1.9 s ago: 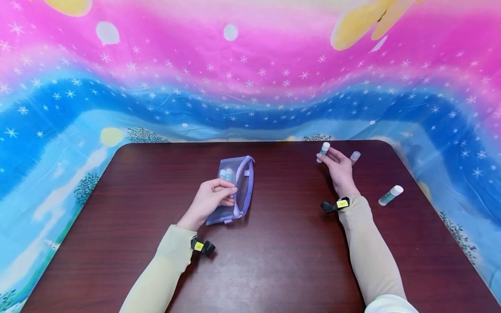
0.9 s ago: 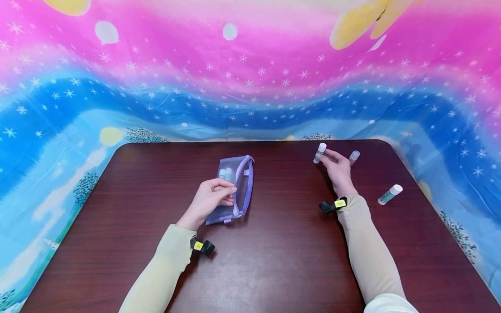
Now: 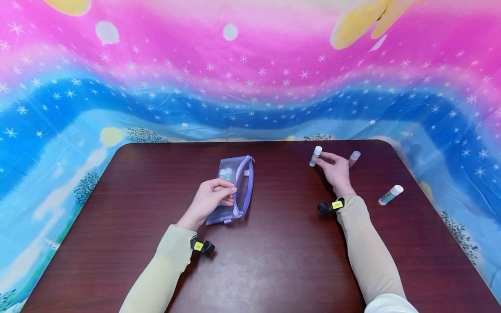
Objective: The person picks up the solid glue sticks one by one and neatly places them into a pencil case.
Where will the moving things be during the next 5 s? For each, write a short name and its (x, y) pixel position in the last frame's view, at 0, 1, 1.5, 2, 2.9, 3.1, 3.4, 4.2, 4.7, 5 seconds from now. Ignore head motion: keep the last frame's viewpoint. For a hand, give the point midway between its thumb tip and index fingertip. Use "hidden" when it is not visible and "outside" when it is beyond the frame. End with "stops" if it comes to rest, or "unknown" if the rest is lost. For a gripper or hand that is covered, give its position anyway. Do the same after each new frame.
white and green glue stick: (315, 156) (316, 155) (315, 153) (314, 151) (311, 147) (311, 146) (309, 146) (301, 147) (297, 148) (294, 150)
right hand: (320, 155) (320, 153) (319, 151) (318, 149) (316, 145) (316, 145) (314, 144) (306, 146) (301, 147) (298, 148)

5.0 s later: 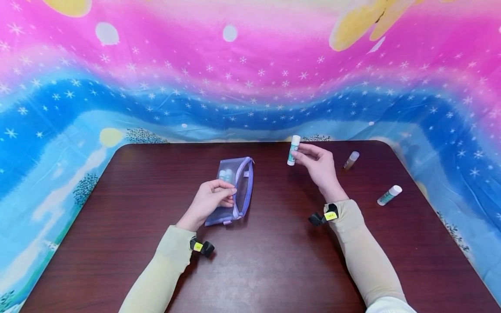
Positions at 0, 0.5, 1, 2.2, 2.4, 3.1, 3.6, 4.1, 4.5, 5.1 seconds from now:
white and green glue stick: (294, 150) (290, 152) (281, 158) (265, 170) (264, 172) (259, 178) (258, 181) (256, 182) (256, 181) (248, 185)
right hand: (297, 148) (294, 150) (284, 156) (269, 169) (268, 170) (263, 176) (261, 179) stops

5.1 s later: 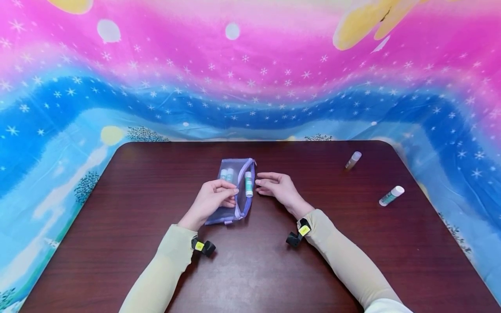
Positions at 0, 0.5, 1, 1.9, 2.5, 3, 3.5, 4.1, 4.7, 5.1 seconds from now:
white and green glue stick: (249, 184) (235, 179) stops
right hand: (260, 178) (259, 178) (261, 174) (274, 162) (281, 157) (286, 153) (292, 149) (301, 144) (310, 140) (322, 135)

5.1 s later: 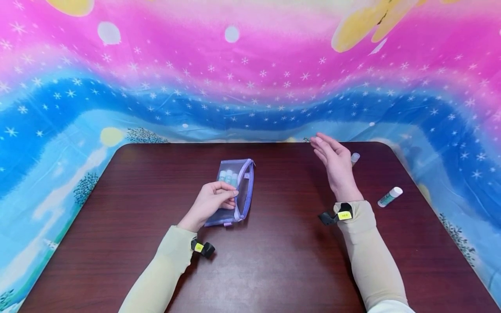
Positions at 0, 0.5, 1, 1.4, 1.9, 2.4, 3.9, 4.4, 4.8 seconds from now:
right hand: (320, 136) (338, 130) (353, 127) (360, 126) (364, 129) (366, 130) (356, 152) (355, 158) (353, 159)

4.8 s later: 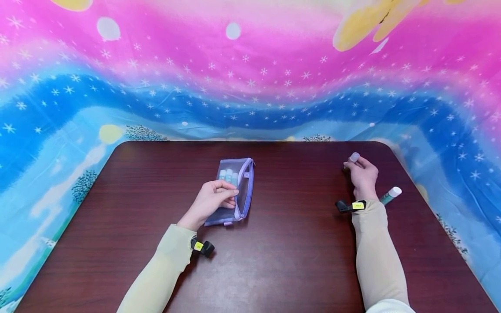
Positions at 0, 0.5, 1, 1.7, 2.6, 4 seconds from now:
translucent amber glue stick: (352, 160) (351, 160) (350, 159) (346, 153) (337, 148) (317, 151)
right hand: (353, 159) (352, 161) (350, 161) (346, 155) (338, 149) (318, 151)

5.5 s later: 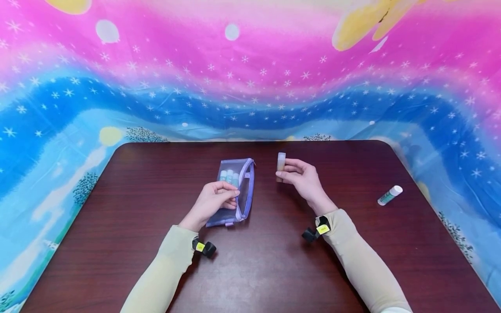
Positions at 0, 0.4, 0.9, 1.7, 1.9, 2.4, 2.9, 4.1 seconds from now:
translucent amber glue stick: (280, 167) (274, 172) (268, 177) (258, 182) (256, 182) (241, 191) stops
right hand: (283, 167) (276, 172) (270, 177) (259, 182) (258, 182) (254, 182) (257, 179) (272, 179)

